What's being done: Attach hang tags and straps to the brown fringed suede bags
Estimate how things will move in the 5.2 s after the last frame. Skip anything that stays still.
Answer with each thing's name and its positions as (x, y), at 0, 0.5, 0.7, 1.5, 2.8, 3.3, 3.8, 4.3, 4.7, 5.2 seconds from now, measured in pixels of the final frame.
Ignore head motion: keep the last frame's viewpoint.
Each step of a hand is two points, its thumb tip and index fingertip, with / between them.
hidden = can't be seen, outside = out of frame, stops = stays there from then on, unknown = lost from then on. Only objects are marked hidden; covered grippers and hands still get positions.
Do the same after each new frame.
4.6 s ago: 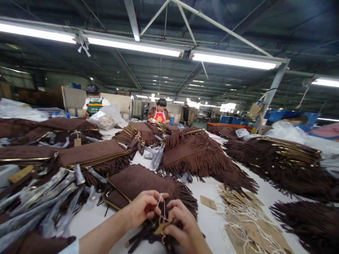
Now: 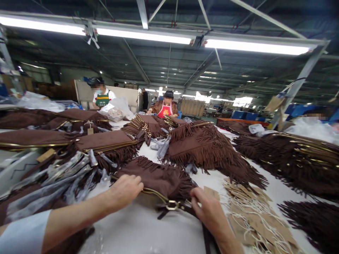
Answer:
brown fringed suede bag: (154, 180) (154, 180) (153, 179) (163, 183) (149, 187) stops
plastic-wrapped strap: hidden hidden hidden hidden hidden hidden hidden (92, 177) (93, 168) (90, 154)
left hand: (135, 190)/(136, 192) (140, 198)/(144, 193) (140, 191)/(144, 189) (142, 183)/(141, 189) outside/(135, 249) unknown
right hand: (195, 197)/(192, 201) (167, 197)/(163, 197) (177, 193)/(174, 195) (191, 206)/(188, 206) unknown

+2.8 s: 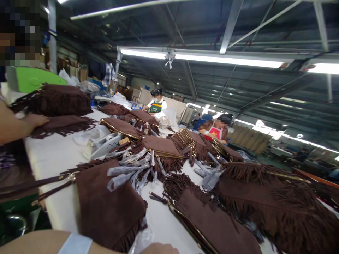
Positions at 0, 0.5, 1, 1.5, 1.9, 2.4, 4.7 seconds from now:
plastic-wrapped strap: hidden hidden hidden (152, 172) (152, 164) (154, 151) (141, 188)
brown fringed suede bag with strap: (109, 205) (109, 205) (109, 205) (109, 205) (109, 205) (109, 205) (132, 225)

